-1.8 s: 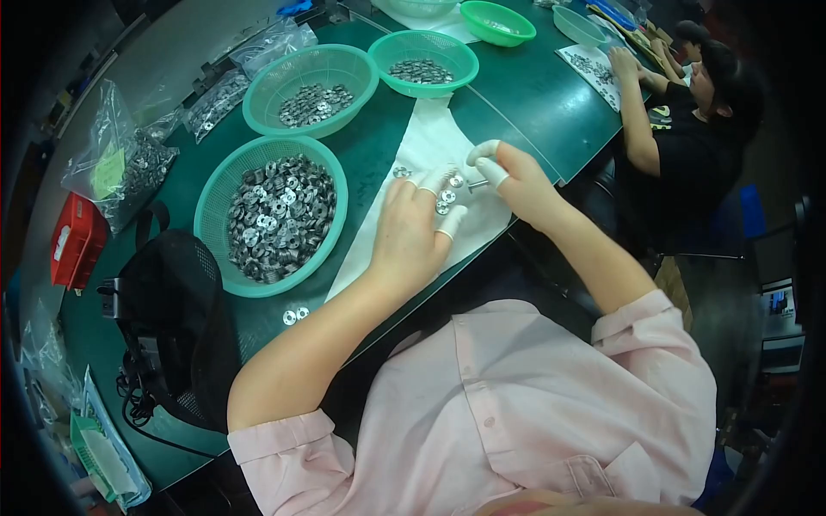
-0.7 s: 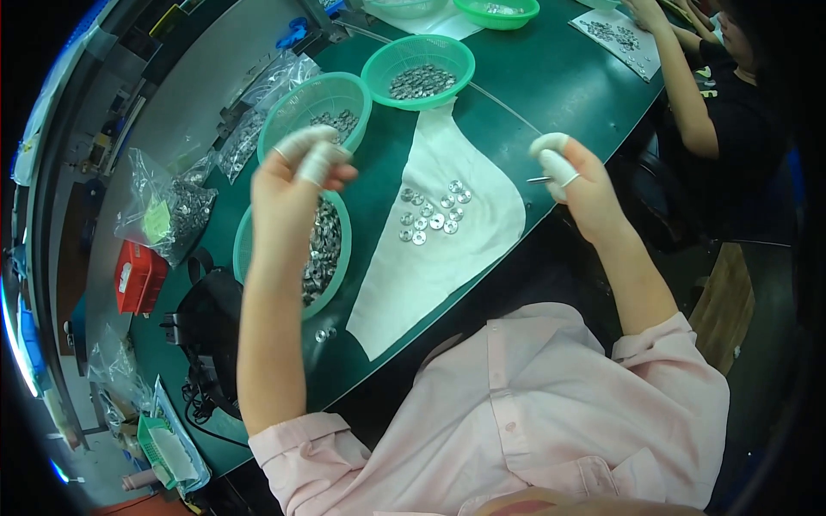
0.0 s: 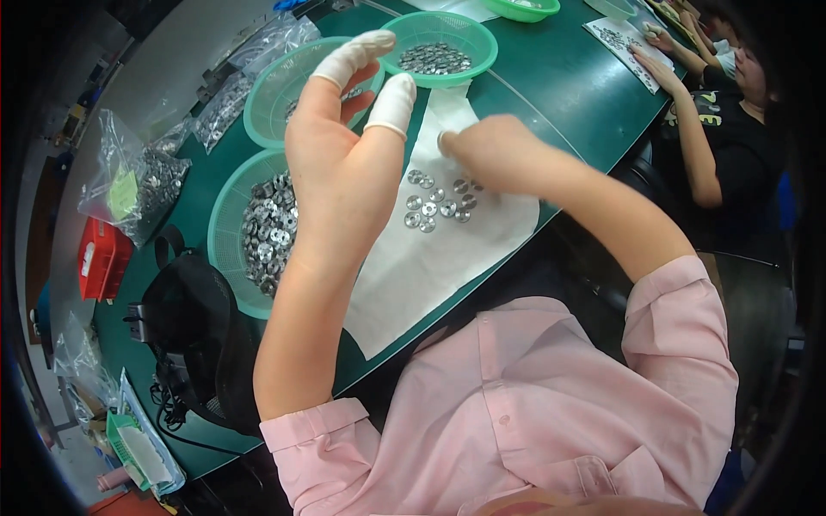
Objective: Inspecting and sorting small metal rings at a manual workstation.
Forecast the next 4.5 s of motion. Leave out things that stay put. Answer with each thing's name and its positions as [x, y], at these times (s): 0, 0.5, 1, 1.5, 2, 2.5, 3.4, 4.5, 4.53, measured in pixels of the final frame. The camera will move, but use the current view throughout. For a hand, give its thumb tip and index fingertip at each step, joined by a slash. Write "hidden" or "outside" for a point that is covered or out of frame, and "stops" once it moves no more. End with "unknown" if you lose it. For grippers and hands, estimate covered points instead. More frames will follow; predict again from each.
small metal ring: hidden hidden hidden [552, 187] [587, 217] hidden hidden hidden hidden
left hand: [405, 83]/[386, 46] [402, 87]/[363, 36] [429, 100]/[405, 49] [562, 204]/[559, 166] [579, 224]/[590, 207] [352, 60]/[343, 43] [345, 50]/[277, 3] [612, 238]/[616, 216] [608, 236]/[614, 218]
right hand: [475, 157]/[471, 150] [472, 159]/[465, 153] [474, 158]/[467, 152] [561, 154]/[545, 153] [578, 179]/[565, 180] [537, 157]/[528, 150] [479, 179]/[466, 165] [599, 182]/[588, 186] [601, 182]/[589, 185]

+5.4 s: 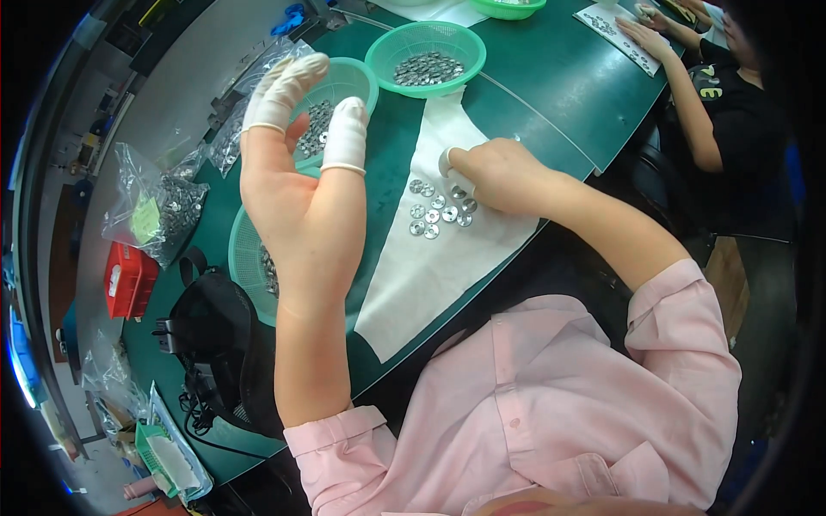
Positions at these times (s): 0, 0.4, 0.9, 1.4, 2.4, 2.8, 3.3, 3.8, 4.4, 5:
small metal ring: hidden hidden [518, 167] [563, 215] hidden hidden hidden hidden hidden hidden
small metal ring: hidden hidden hidden hidden hidden hidden hidden hidden [544, 197] [593, 239]
left hand: [350, 108]/[317, 68] [313, 107]/[263, 62] [510, 161]/[497, 114] [559, 232]/[560, 199] [327, 110]/[295, 78] [314, 121]/[261, 81] [299, 132]/[241, 94] [284, 134]/[202, 92] [546, 220]/[551, 183] [596, 250]/[600, 225]
right hand: [475, 181]/[454, 167] [456, 192]/[450, 184] [530, 152]/[520, 142] [564, 186]/[551, 189] [494, 189]/[476, 178] [460, 208]/[453, 198] [453, 210]/[453, 203] [461, 204]/[452, 194] [550, 171]/[534, 167] [584, 198]/[572, 199]

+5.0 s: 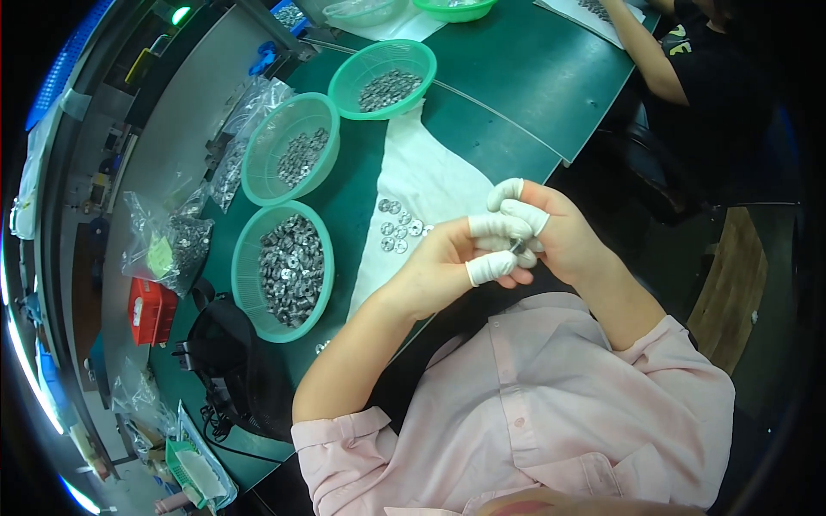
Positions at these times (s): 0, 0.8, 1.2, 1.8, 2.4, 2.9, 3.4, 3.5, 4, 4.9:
metal pin gauge: hidden [521, 213] [519, 226] [457, 233] hidden hidden [443, 244] [436, 255] [431, 257] [422, 262]
left hand: [513, 259]/[524, 231] [441, 265]/[425, 219] [440, 269]/[419, 226] [427, 267]/[402, 224] [410, 270]/[370, 232] [406, 272]/[368, 235] [390, 258]/[378, 235] [381, 251]/[367, 229] [359, 251]/[342, 226] [419, 285]/[406, 254]
right hand: [507, 206]/[494, 209] [526, 185]/[512, 183] [520, 195]/[509, 194] [456, 206]/[448, 201] [433, 233]/[419, 224] [429, 229]/[424, 221] [439, 222]/[432, 220] [432, 230]/[427, 225] [398, 258]/[393, 249] [417, 242]/[402, 244]

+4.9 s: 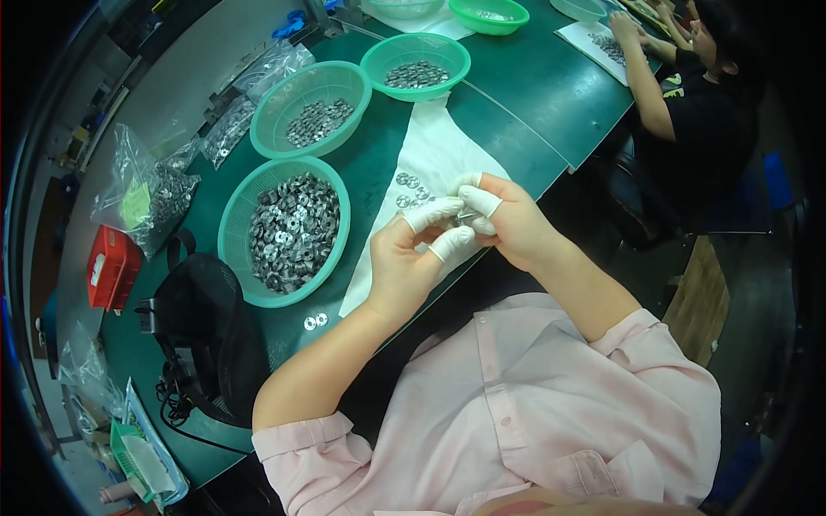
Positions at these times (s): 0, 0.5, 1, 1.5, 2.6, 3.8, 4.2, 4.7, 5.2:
metal pin gauge: [467, 215] hidden hidden hidden hidden [564, 174] [471, 202] hidden hidden
left hand: [462, 238]/[452, 206] [496, 228]/[500, 214] [347, 107]/[325, 95] [328, 98]/[305, 74] [514, 212]/[517, 184] [461, 143]/[464, 116] [434, 210]/[435, 181] [380, 218]/[384, 190] [379, 221]/[379, 190]
right hand: [465, 194]/[449, 194] [514, 176]/[501, 180] [473, 171]/[458, 158] [441, 189]/[434, 181] [512, 172]/[500, 173] [570, 147]/[560, 145] [472, 180]/[466, 170] [422, 204]/[417, 196] [425, 214]/[421, 205]

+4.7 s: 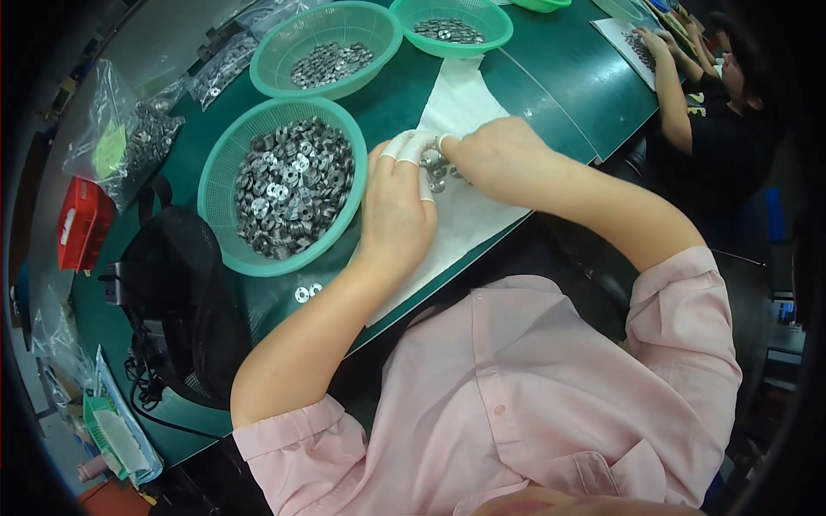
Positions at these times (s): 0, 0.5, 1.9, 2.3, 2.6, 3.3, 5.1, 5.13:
metal pin gauge: hidden hidden hidden [632, 185] [622, 184] [595, 184] [533, 216] [535, 217]
left hand: [418, 176]/[429, 142] [418, 179]/[426, 141] [559, 250]/[574, 231] [532, 175]/[535, 162] [490, 60]/[476, 51] [498, 62]/[495, 37] [525, 242]/[515, 197] [527, 249]/[522, 204]
right hand: [467, 167]/[462, 156] [469, 179]/[464, 168] [558, 186]/[538, 189] [638, 160]/[630, 158] [631, 161]/[622, 157] [601, 163]/[590, 158] [534, 178]/[515, 177] [535, 184]/[514, 185]

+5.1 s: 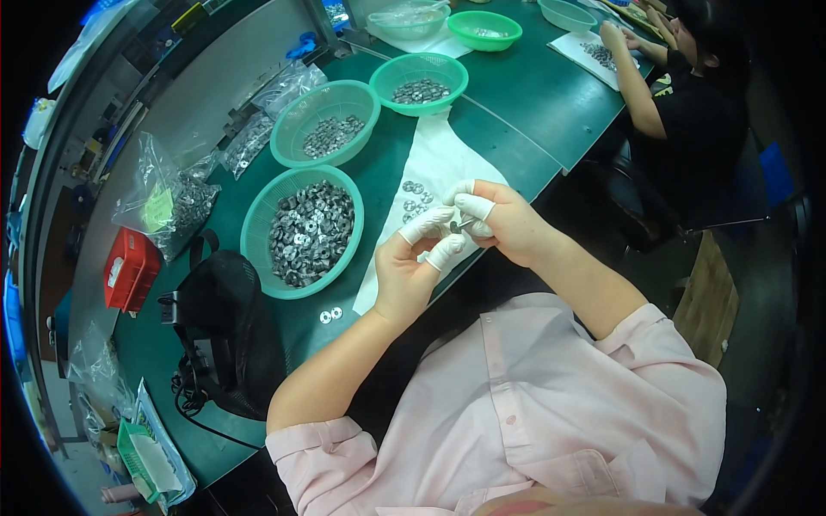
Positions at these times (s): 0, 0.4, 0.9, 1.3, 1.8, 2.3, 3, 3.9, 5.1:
metal pin gauge: [466, 223] [497, 210] [531, 196] [554, 186] [518, 192] hidden hidden hidden hidden
left hand: [458, 246]/[450, 215] [471, 245]/[469, 217] [514, 241]/[521, 233] [453, 96]/[432, 77] [448, 207]/[417, 169] [419, 220]/[385, 190] [417, 224]/[393, 189] [470, 235]/[474, 205] [402, 216]/[391, 192]
right hand: [460, 199]/[445, 204] [465, 206]/[452, 207] [549, 151]/[539, 154] [552, 164]/[544, 165] [518, 166]/[508, 169] [421, 178]/[407, 169] [419, 184]/[415, 179] [470, 190]/[453, 196] [410, 168]/[404, 160]

